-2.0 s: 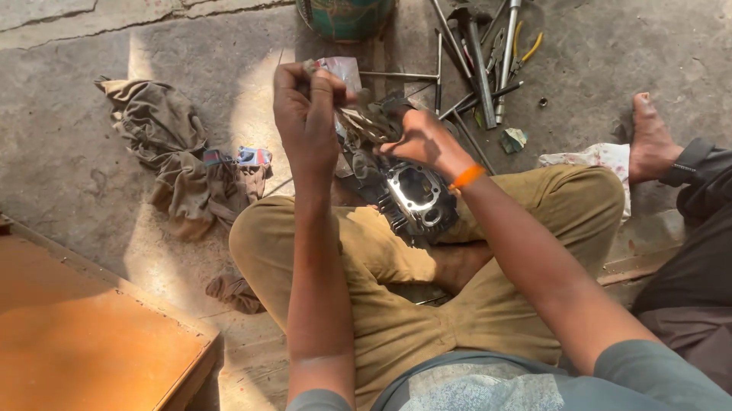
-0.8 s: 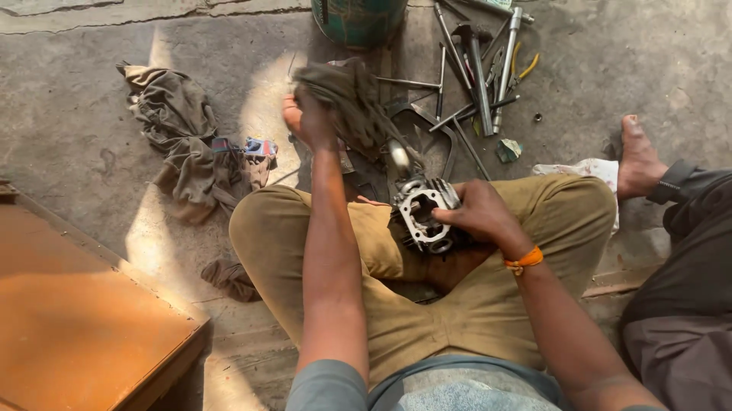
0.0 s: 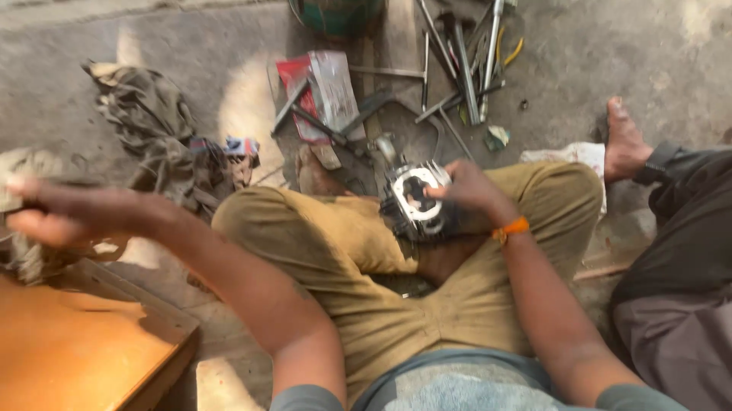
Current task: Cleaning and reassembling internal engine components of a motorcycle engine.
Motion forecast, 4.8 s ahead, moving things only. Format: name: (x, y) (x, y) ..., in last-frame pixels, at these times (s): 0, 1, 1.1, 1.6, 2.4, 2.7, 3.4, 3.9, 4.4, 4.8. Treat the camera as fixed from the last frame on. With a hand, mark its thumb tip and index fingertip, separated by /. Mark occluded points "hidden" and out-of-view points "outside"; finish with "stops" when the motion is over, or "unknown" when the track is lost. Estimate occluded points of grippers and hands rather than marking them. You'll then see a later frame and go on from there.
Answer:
beige cleaning rag: (37, 217) (368, 236) (374, 227) (373, 202) (340, 168) (363, 180) (344, 171) (372, 196) (392, 224) (400, 223)
metal cylinder head: (417, 200) (430, 184) stops
steel valve spring: hidden (467, 229) (464, 230) (384, 135) (330, 110) (359, 133) (321, 123) hidden hidden hidden
left hand: (13, 187)/(33, 185) (474, 266)/(442, 233) (473, 249)/(451, 222) (381, 142)/(377, 137) (329, 118)/(326, 112) (370, 142)/(358, 122) (327, 127)/(316, 115) (366, 200)/(365, 189) (398, 242)/(397, 235) (397, 236)/(411, 227)
right hand: (427, 194)/(435, 193) (496, 204)/(456, 199) (493, 207)/(449, 200) (414, 110)/(377, 118) (353, 67)/(346, 66) (373, 111)/(359, 114) (373, 131)/(357, 135) (395, 190)/(376, 175) (399, 208)/(382, 203) (404, 240)/(407, 212)

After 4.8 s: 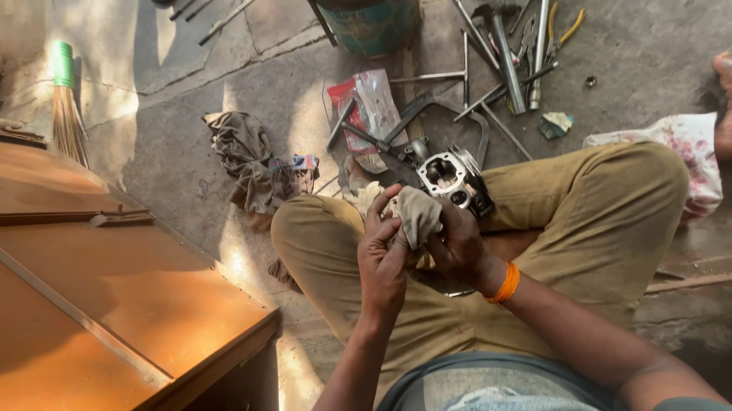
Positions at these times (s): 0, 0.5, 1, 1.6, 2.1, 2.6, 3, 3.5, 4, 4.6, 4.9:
beige cleaning rag: (412, 215) (407, 217) (409, 221) (409, 223) (453, 223) (444, 251) (450, 259) (437, 254) (441, 260) stops
steel valve spring: hidden hidden hidden hidden (388, 219) (361, 213) (371, 197) (376, 194) (396, 202) (401, 204) (407, 209)
left hand: (406, 226)/(420, 218) (413, 232)/(414, 230) (409, 233)/(417, 230) (388, 225)/(399, 215) (372, 220)/(380, 217) (347, 216)/(341, 199) (354, 198)/(358, 185) (360, 195)/(366, 180) (383, 199)/(391, 193) (391, 202)/(394, 192) (395, 207)/(398, 196)
right hand: (418, 231)/(423, 205) (424, 208)/(410, 216) (420, 242)/(415, 221) (417, 269)/(414, 260) (501, 243)/(496, 247) (516, 298)/(499, 301) (424, 213)/(429, 212) (406, 215)/(410, 207) (406, 212)/(406, 198) (413, 213)/(412, 202) (419, 214)/(412, 206)

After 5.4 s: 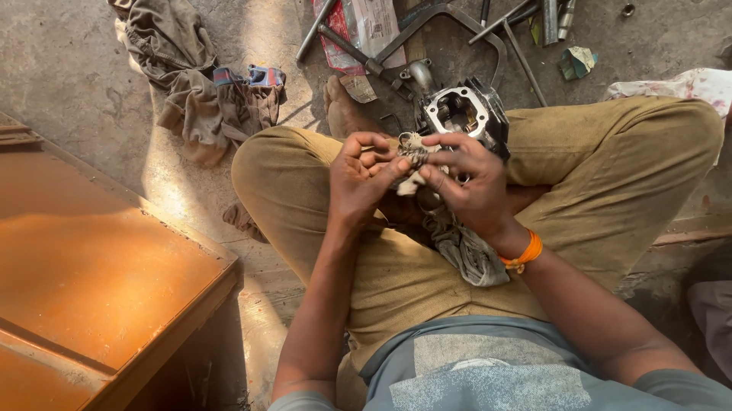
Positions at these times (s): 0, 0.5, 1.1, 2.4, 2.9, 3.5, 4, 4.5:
beige cleaning rag: (452, 228) (453, 220) (456, 225) (460, 233) (441, 155) (487, 250) (444, 236) (445, 235)
steel valve spring: (415, 159) (421, 156) (422, 153) hidden hidden (421, 181) stops
left hand: (398, 157)/(390, 141) (401, 160)/(406, 154) (401, 155)/(399, 138) (394, 162)/(392, 160) unknown
right hand: (421, 171)/(421, 158) (433, 162)/(455, 151) (432, 165)/(444, 143) (435, 174)/(439, 155) (427, 198)/(428, 183) (442, 195)/(441, 173) (428, 193)/(428, 175) (428, 191)/(429, 170)

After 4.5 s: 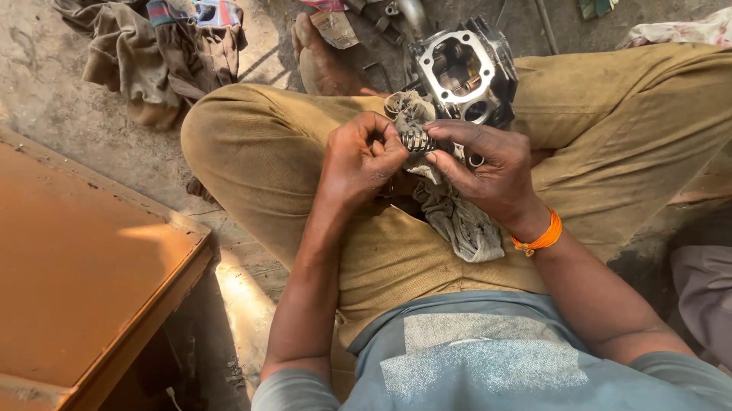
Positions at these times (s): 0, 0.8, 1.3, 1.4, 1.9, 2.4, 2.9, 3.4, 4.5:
beige cleaning rag: (448, 205) (448, 208) (447, 204) (448, 204) (448, 202) (446, 202) (451, 208) (453, 178) (451, 197)
steel valve spring: (416, 140) (420, 140) (424, 131) (422, 133) (425, 130) (426, 133) (406, 137) (383, 103) (396, 119)
left hand: (398, 143)/(395, 141) (405, 131)/(409, 136) (410, 126)/(409, 123) (412, 134)/(413, 121) (417, 131)/(417, 109) (409, 123)/(410, 113) (392, 108)/(401, 116) (374, 100)/(369, 81) (394, 132)/(395, 104)
right hand: (429, 155)/(432, 131) (427, 154)/(436, 135) (435, 147)/(442, 131) (434, 145)/(442, 128) (439, 144)/(448, 129) (431, 148)/(438, 134) (426, 156)/(427, 142) (488, 114)/(498, 100) (424, 122)/(427, 113)

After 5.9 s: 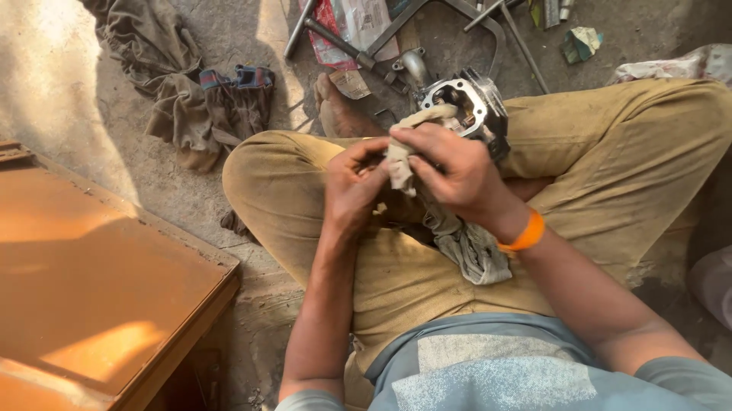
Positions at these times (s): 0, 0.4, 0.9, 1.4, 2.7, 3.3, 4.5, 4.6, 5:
beige cleaning rag: (452, 223) (444, 233) (420, 175) (452, 244) (430, 182) (404, 175) (413, 171) (415, 177) (433, 181)
narrow steel valve spring: hidden (396, 146) hidden hidden (451, 153) hidden hidden hidden hidden
left hand: (395, 160)/(396, 143) (408, 198)/(401, 176) (398, 209)/(406, 209) (399, 219)/(400, 206) (369, 197)/(378, 184) (406, 167)/(372, 133) (392, 140)/(392, 125) (395, 145)/(401, 135) (412, 143)/(419, 133)
right hand: (418, 154)/(409, 133) (406, 158)/(405, 161) (417, 199)/(422, 191) (399, 174)/(398, 189) (433, 164)/(427, 141) (412, 168)/(382, 175) (428, 152)/(421, 125) (429, 141)/(423, 132) (436, 139)/(428, 120)

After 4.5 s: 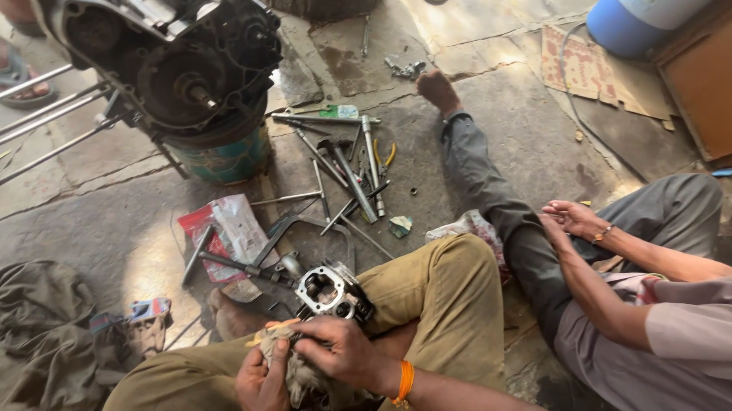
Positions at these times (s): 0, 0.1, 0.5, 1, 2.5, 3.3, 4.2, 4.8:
beige cleaning rag: (300, 365) (303, 370) (314, 369) (306, 372) (324, 382) (315, 383) (318, 365) (311, 365)
narrow steel valve spring: hidden hidden hidden (308, 321) (310, 353) hidden (315, 317) (320, 325)
left hand: (282, 343)/(280, 329) (283, 346)/(288, 335) (291, 342)/(296, 331) (255, 353)/(273, 336) (292, 337)/(311, 341) (292, 335)/(297, 341) (272, 348)/(272, 332) (248, 363)/(251, 336)
right hand: (298, 347)/(289, 328) (301, 337)/(296, 331) (308, 333)/(299, 320) (317, 329)/(314, 306) (313, 358)/(306, 343) (310, 359)/(302, 342) (330, 315)/(323, 310) (329, 322)/(312, 306)

